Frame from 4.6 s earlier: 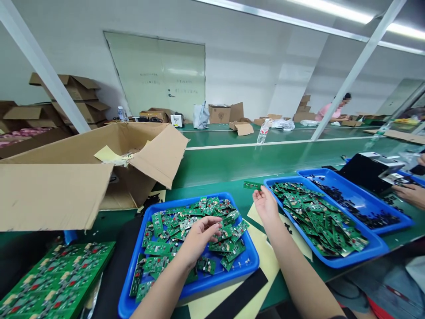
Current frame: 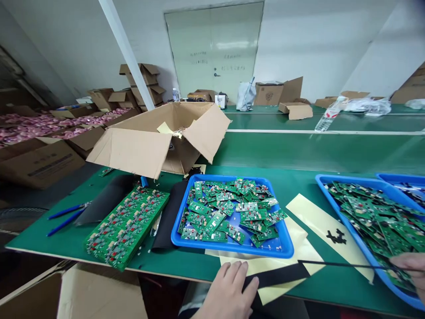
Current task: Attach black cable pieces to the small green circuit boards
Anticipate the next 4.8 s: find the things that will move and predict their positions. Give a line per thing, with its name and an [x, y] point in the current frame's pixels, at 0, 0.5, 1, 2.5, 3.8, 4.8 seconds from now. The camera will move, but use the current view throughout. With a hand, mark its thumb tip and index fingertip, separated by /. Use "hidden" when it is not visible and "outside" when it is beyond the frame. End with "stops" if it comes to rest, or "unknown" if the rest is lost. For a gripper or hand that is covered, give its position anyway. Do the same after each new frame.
thin black strip: hidden hidden [321, 214] [281, 153] [284, 167] [280, 168]
small green circuit board: hidden hidden hidden [258, 169] [261, 168] [274, 170]
left hand: [253, 310]/[257, 279] [228, 247]/[229, 247] [196, 214]/[202, 210] [268, 159]/[281, 157] [266, 159]/[272, 173] [275, 176]/[275, 190]

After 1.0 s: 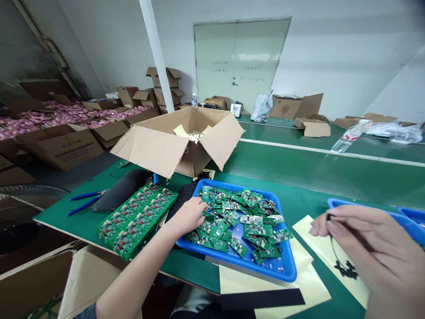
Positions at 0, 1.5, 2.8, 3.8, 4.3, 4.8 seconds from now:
thin black strip: [332, 241] [297, 173] [299, 187] [293, 187] [310, 185] hidden
small green circuit board: hidden [271, 185] [273, 184] [286, 187] [281, 184] [287, 186]
left hand: [202, 217]/[207, 214] [282, 176]/[295, 176] [279, 176]/[285, 190] [287, 193]/[285, 207] [288, 187]/[292, 192] [285, 187]/[292, 176]
right hand: [328, 223]/[326, 216] [296, 186]/[297, 158] [287, 185]/[287, 157] [286, 181]/[283, 164] [303, 181]/[297, 166] [298, 184]/[293, 188]

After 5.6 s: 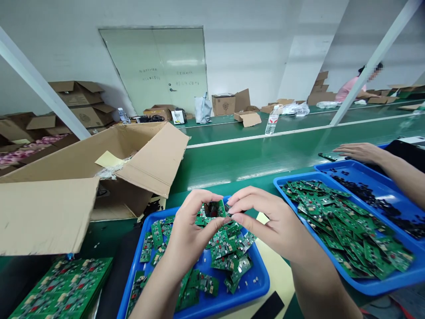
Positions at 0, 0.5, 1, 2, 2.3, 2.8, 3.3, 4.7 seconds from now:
thin black strip: hidden hidden [251, 217] [254, 247] [237, 226] [253, 220] [230, 206] [235, 212]
small green circuit board: [216, 210] [215, 211] [210, 213] [216, 222] [218, 223] [221, 213] [218, 216] [213, 202]
left hand: [228, 215]/[224, 202] [224, 219]/[215, 202] [219, 220]/[207, 202] [229, 236]/[220, 214] [234, 244]/[220, 213] [226, 226]/[229, 209] [221, 209]/[225, 226] [218, 209]/[217, 191]
right hand: [235, 216]/[230, 220] [230, 219]/[223, 222] [255, 219]/[243, 204] [226, 229]/[221, 225] [225, 226]/[224, 229] [233, 209]/[225, 213] [241, 201]/[220, 191] [239, 209]/[237, 218]

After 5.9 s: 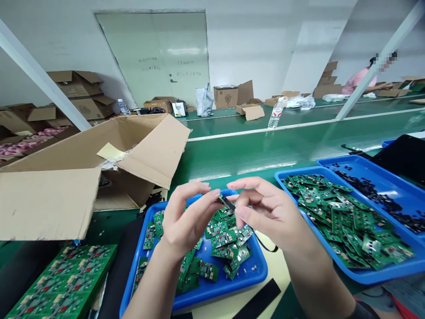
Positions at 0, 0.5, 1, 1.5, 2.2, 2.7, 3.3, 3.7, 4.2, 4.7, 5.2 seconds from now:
thin black strip: [262, 243] [263, 242] [239, 205] [241, 212] hidden hidden hidden hidden [242, 220] [232, 220] [231, 216]
small green circuit board: [226, 203] [228, 206] [224, 199] [220, 205] [215, 208] [225, 213] hidden hidden hidden hidden hidden
small green circuit board: hidden hidden hidden hidden hidden hidden hidden [217, 203] [211, 191] [203, 179] [196, 192]
left hand: [216, 202]/[224, 195] [229, 213]/[231, 195] [223, 207]/[231, 192] [227, 210]/[235, 200] [213, 197]/[211, 187] [223, 195]/[226, 191] [226, 210]/[221, 209] [219, 206]/[217, 202] [199, 192]/[201, 192] [197, 183]/[191, 165] [212, 188]/[213, 188]
right hand: [234, 211]/[226, 191] [235, 215]/[223, 191] [232, 205]/[221, 178] [230, 205]/[212, 186] [223, 211]/[227, 223] [229, 213]/[235, 223] [327, 208]/[324, 213] [325, 201]/[328, 201] [225, 174]/[216, 190] [206, 184]/[213, 191] [226, 177]/[216, 184]

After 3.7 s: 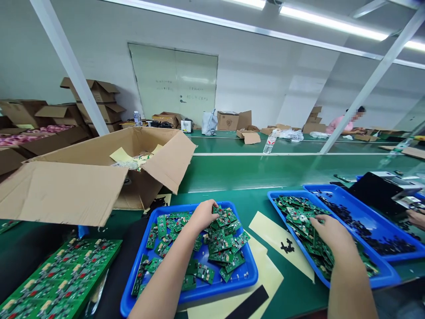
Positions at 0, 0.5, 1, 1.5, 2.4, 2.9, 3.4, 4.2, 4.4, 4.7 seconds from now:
thin black strip: hidden [242, 220] [234, 220] [235, 214] [221, 203] [220, 211] [219, 217] [237, 209] [237, 209] [247, 198]
small green circuit board: [218, 211] [220, 194] [213, 185] [207, 194] [213, 205] [212, 202] [212, 202] [206, 196] [205, 196] [199, 195]
left hand: [220, 213]/[218, 210] [210, 194]/[212, 194] [208, 188]/[204, 174] [221, 192]/[220, 194] [212, 208]/[217, 213] [214, 202]/[215, 208] [214, 200]/[216, 205] [217, 193]/[214, 199] [218, 193]/[214, 200] [213, 185]/[211, 191]
right hand: [309, 218]/[312, 219] [232, 182]/[222, 196] [216, 188]/[219, 197] [234, 183]/[223, 190] [213, 205]/[214, 192] [215, 197]/[211, 190] [230, 183]/[215, 187] [220, 197]/[215, 204] [221, 196]/[215, 196] [236, 186]/[232, 193]

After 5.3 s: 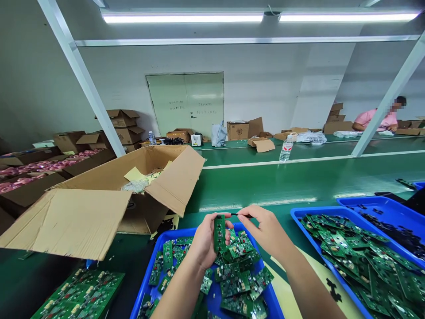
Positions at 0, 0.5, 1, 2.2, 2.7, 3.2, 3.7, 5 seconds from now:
thin black strip: [244, 216] [234, 223] [229, 221] [236, 218] [239, 216] [253, 213] [262, 229] [257, 231]
small green circuit board: [219, 234] [223, 239] [223, 239] [230, 232] [231, 232] [234, 242] [243, 235] [237, 228]
left hand: [218, 213]/[229, 214] [222, 222]/[233, 213] [222, 221]/[231, 211] [233, 218]/[237, 210] [237, 217]/[241, 216] [243, 230]/[255, 223] [244, 241]/[252, 219] [241, 234]/[244, 215]
right hand: [240, 215]/[236, 222] [232, 220]/[228, 228] [233, 220]/[225, 224] [239, 216]/[233, 221] [242, 213]/[236, 214] [258, 213]/[261, 183] [254, 228]/[255, 233] [265, 260]/[251, 228]

